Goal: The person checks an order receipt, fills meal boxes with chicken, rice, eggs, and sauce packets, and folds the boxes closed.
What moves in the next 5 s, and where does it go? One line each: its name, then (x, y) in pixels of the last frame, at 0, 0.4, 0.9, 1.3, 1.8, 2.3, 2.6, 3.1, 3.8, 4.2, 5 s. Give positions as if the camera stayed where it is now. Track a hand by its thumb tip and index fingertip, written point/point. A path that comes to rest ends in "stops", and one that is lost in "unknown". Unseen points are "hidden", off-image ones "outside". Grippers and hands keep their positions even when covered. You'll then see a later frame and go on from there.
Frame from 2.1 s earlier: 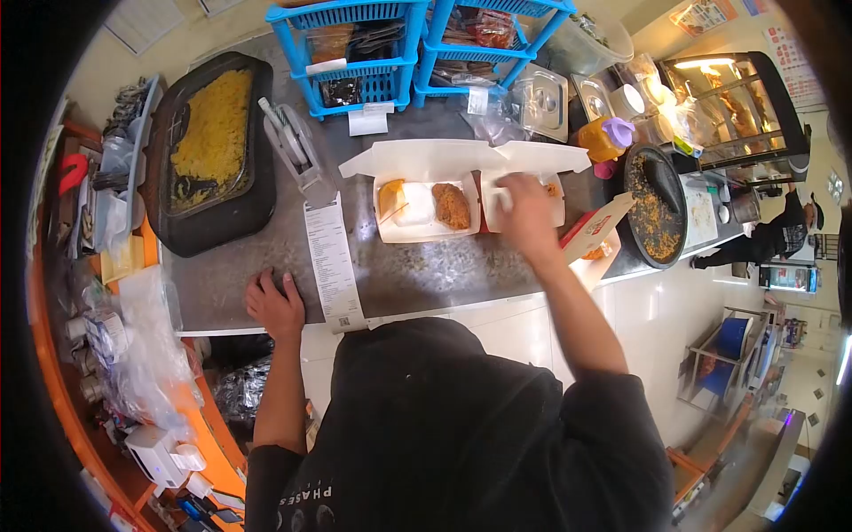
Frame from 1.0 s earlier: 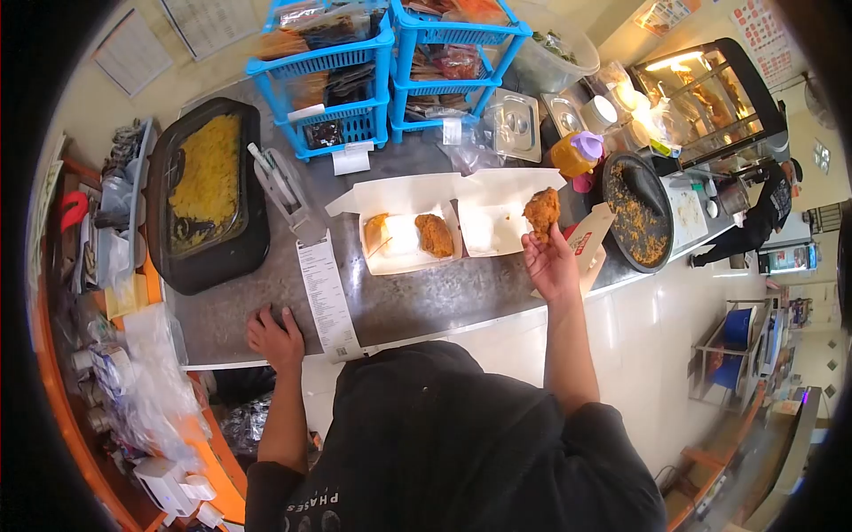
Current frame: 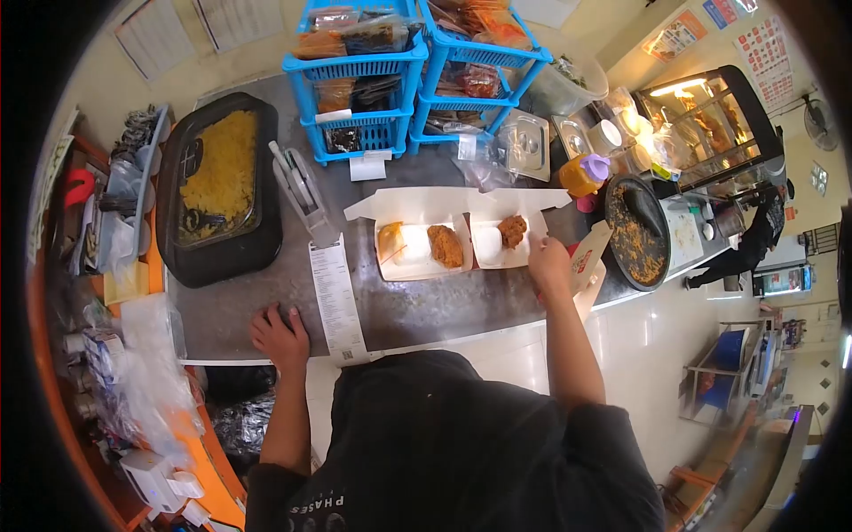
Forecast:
red and yellow sauce packet: hidden hidden hidden hidden hidden hidden hidden (476, 126) (516, 234) stops
right hand: (533, 239)/(542, 245) (472, 305)/(475, 303) (388, 192)/(394, 201) (386, 313)/(391, 315) (476, 147)/(471, 130) (471, 131)/(472, 126) (458, 136)/(458, 133) (485, 117)/(483, 115) (545, 195)/(552, 186) (436, 130)/(441, 133) (445, 129)/(448, 129)

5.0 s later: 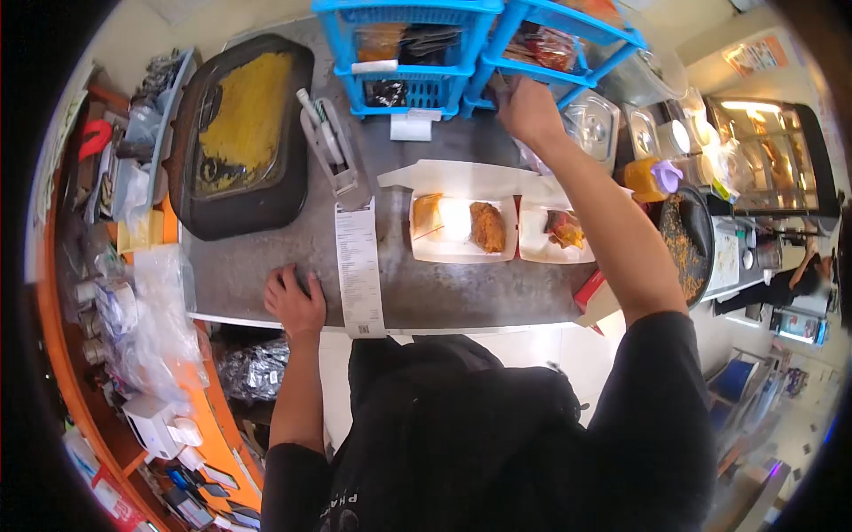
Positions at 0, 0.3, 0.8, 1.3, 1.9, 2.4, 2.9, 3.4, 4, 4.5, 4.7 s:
red and yellow sauce packet: (499, 88) (498, 217) (490, 214) stops
orange-yellow sauce packet: (426, 215) (426, 215) (419, 220) (375, 47) hidden hidden hidden hidden hidden hidden hidden
left hand: (310, 276)/(291, 265) (347, 272)/(325, 256) (411, 214)/(406, 216) (353, 46)/(364, 50) (347, 301)/(325, 272) (352, 306)/(326, 269) stops
right hand: (507, 99)/(511, 98) (540, 196)/(545, 189) (532, 334)/(532, 326) (514, 344)/(513, 338) (374, 300)/(372, 278) (353, 273)/(349, 251) (359, 313)/(349, 291) (355, 301)/(350, 278) (381, 300)/(381, 276) (375, 298)/(378, 272) (374, 299)/(378, 271)

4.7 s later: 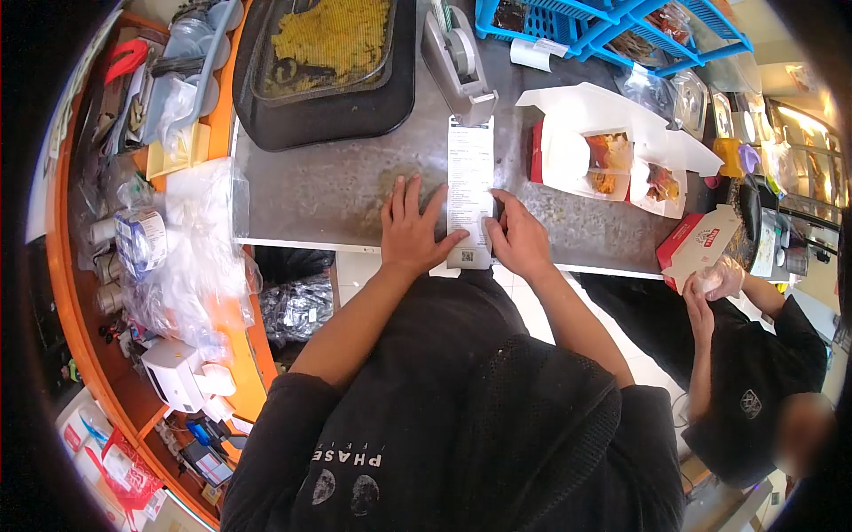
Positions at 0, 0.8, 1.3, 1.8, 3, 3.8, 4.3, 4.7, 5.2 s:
black mesh food cover: (326, 60) (326, 60) (326, 60) (326, 60) outside outside stops
black serving scoop: hidden hidden hidden hidden (271, 72) (261, 58) (271, 75) (252, 81) (245, 73)
left hand: (463, 233)/(442, 187) (464, 240)/(443, 187) (464, 237)/(442, 187) (260, 147)/(253, 148) unknown
right hand: (491, 222)/(497, 193) (490, 223)/(498, 195) (474, 242)/(473, 206) (448, 170)/(461, 139) (316, 58)/(327, 54) (288, 67)/(299, 67) (301, 86)/(312, 86) (279, 82)/(290, 88) (249, 74)/(281, 74)

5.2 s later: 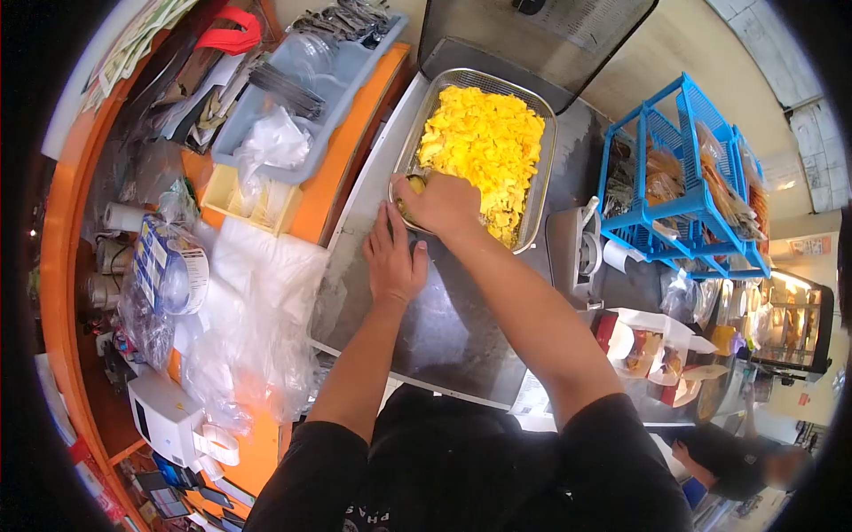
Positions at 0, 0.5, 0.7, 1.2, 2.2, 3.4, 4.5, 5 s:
black serving scoop: (413, 190) (456, 200) (533, 272) (629, 401) (627, 364) (631, 363) (448, 213) (448, 213)
portion of scrambled egg: (427, 196) (448, 194) (525, 259) (632, 394) (610, 363) stops
left hand: (420, 244)/(391, 205) (419, 243)/(389, 206) (418, 241)/(391, 208) (422, 248)/(399, 218) (541, 381)/(546, 350) (529, 392)/(534, 352) stops
right hand: (405, 186)/(430, 199) (473, 198)/(458, 215) (559, 284)/(534, 295) (632, 414)/(621, 412) (622, 387)/(627, 378) (616, 383)/(620, 379) (529, 418)/(545, 400) (520, 422)/(544, 399)

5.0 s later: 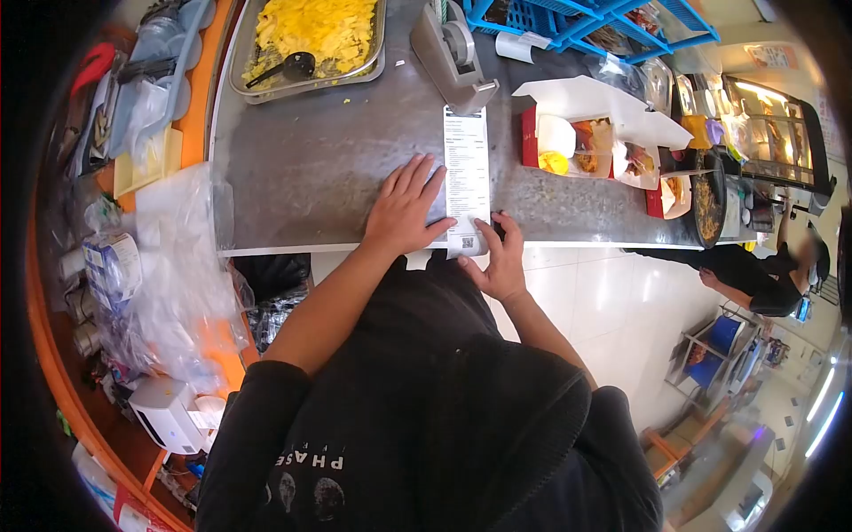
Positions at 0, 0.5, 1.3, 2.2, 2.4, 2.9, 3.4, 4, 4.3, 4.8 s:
small green sauce packet: hidden hidden hidden hidden hidden (669, 179) (563, 115) (561, 124) stops
left hand: (451, 220)/(440, 169) (450, 219)/(439, 167) (457, 220)/(447, 170) (522, 371)/(511, 383) (476, 336)/(456, 348) (685, 210)/(672, 180) (595, 142)/(576, 119) (530, 393)/(523, 406) (488, 356)/(481, 363) (508, 365)/(507, 375)
right hand: (462, 260)/(479, 222) (461, 258)/(481, 220) (748, 119)/(738, 114) (681, 36)/(681, 38) (704, 39)/(705, 42) (702, 182)/(708, 169) (739, 69)/(733, 65) (679, 27)/(677, 26) (685, 32)/(684, 32) (685, 32)/(685, 33)

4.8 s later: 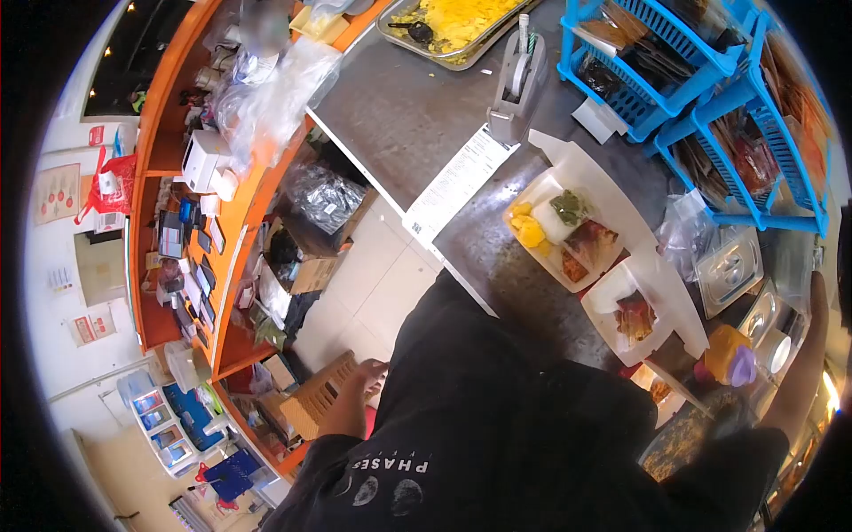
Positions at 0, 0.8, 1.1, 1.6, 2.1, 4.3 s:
red and yellow sauce packet: (592, 245) (592, 245) (592, 245) (592, 245) (592, 245) (559, 276)
portion of scrambled egg: (527, 226) (527, 226) (527, 226) (527, 226) (527, 226) (499, 252)
small green sauce packet: (570, 207) (570, 207) (570, 207) (570, 207) (570, 207) (547, 242)
small green sauce packet: hidden hidden hidden (644, 294) (636, 278) (636, 278)
large red and white meal box: (566, 230) (566, 230) (566, 230) (566, 230) (566, 230) (542, 257)
left hand: (388, 360)/(383, 368) (388, 338)/(380, 325) (395, 340)/(386, 336) (401, 297)/(394, 295) (414, 222)/(407, 216) (519, 188)/(539, 176)

